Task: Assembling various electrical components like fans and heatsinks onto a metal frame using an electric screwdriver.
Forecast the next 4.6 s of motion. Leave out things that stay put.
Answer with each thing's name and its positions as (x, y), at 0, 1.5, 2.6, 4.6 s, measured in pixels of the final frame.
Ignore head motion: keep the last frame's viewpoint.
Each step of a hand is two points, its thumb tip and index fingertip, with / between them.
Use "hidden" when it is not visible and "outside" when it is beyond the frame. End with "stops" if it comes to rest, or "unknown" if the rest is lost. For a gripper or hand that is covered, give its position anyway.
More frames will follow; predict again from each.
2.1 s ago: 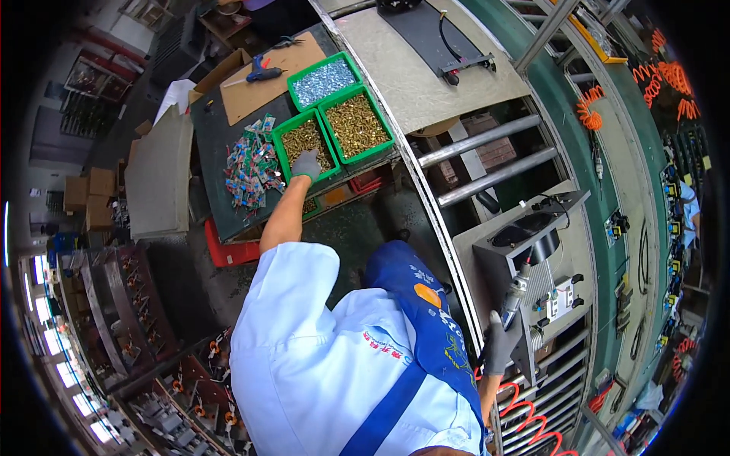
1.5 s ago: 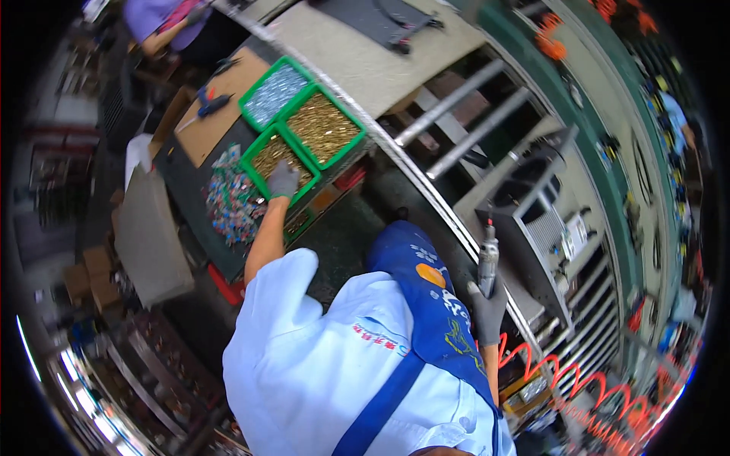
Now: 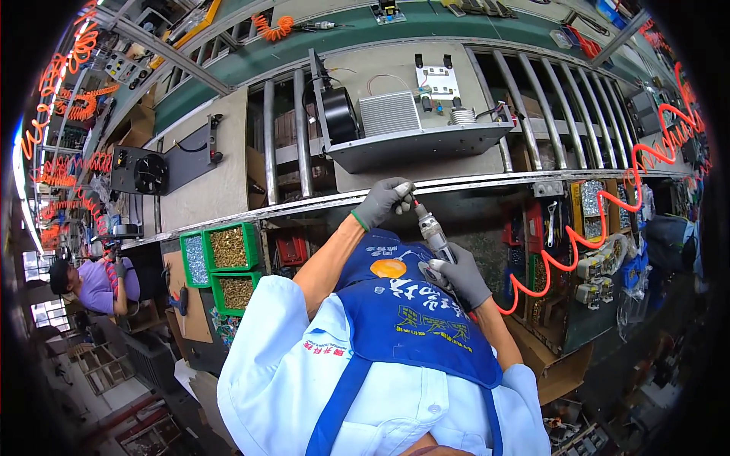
silver power screwdriver with orange coiled hose: (432, 234) (411, 245) (399, 218) (420, 193)
white plate module with black brackets: (437, 82) (443, 79) (401, 121) (397, 106)
small brass screw: (412, 197) (425, 205) (392, 166) hidden
left hand: (407, 182)/(413, 189) (453, 45)/(449, 57) (419, 73)/(410, 89) (217, 254)/(214, 256)
right hand: (435, 265)/(435, 255) (388, 257)/(402, 261) (387, 236)/(407, 230) (409, 208)/(416, 209)

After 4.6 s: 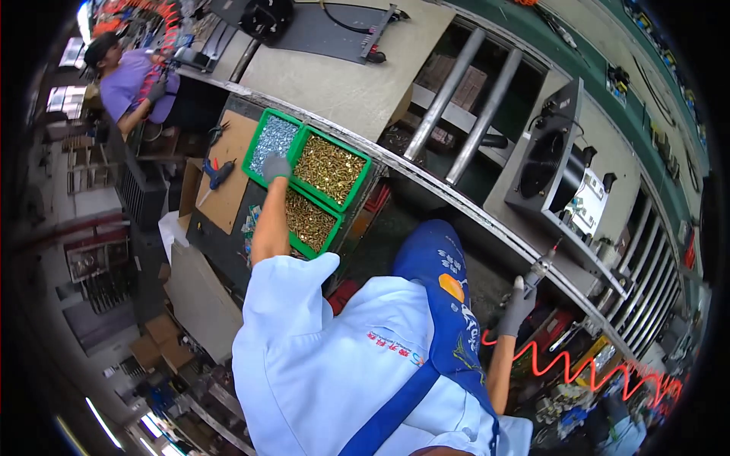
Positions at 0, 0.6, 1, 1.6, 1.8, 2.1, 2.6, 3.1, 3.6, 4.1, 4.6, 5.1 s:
silver power screwdriver with orange coiled hose: (536, 275) (531, 274) (533, 271) (526, 272) (523, 270) (520, 273) (513, 283) (509, 283) (513, 276) (518, 270) (522, 268) (503, 296)
white plate module with black brackets: (589, 201) (589, 201) (589, 201) (589, 201) (589, 201) (589, 201) (563, 205) (561, 209) (586, 196) (581, 197) (585, 197) (585, 192)
left hand: (291, 153)/(284, 151) (263, 154)/(258, 153) (275, 133)/(273, 130) (507, 227)/(504, 220) (502, 224)/(507, 219) (551, 206)/(564, 205) (607, 191)/(604, 192) (603, 191)/(602, 190) (574, 219)/(571, 217) (555, 219)/(548, 214) (551, 222)/(549, 212) (526, 240)/(529, 234)
right hand: (520, 278)/(522, 282) (518, 279)/(519, 285) (517, 278)/(518, 283) (510, 280)/(511, 283) (507, 281)/(510, 281) (505, 280)/(509, 283) (500, 287)/(505, 293) (496, 284)/(501, 288) (500, 282)/(504, 286) (504, 277)/(507, 280) (510, 274)/(512, 279) (489, 303)/(492, 306)

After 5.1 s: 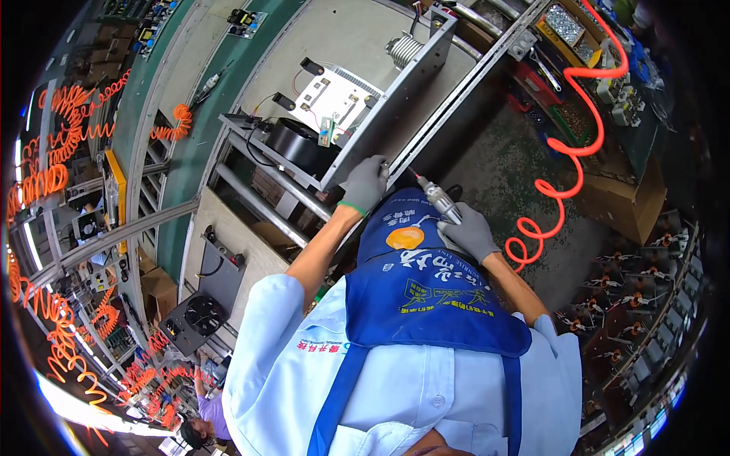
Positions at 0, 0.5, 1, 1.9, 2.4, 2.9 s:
silver power screwdriver with orange coiled hose: (441, 202) (474, 210) (490, 210) (460, 182) (455, 176) (444, 164)
small brass screw: hidden hidden hidden (420, 147) (416, 135) (401, 119)
left hand: (385, 169)/(381, 162) (398, 144)/(393, 143) (404, 135)/(403, 132) (416, 139)/(418, 143) (409, 127)/(416, 131) (396, 89)/(382, 82)
right hand: (442, 225)/(452, 215) (471, 234)/(482, 225) (487, 233)/(497, 225) (467, 213)/(473, 197) (457, 204)/(463, 186) (446, 191)/(453, 179)

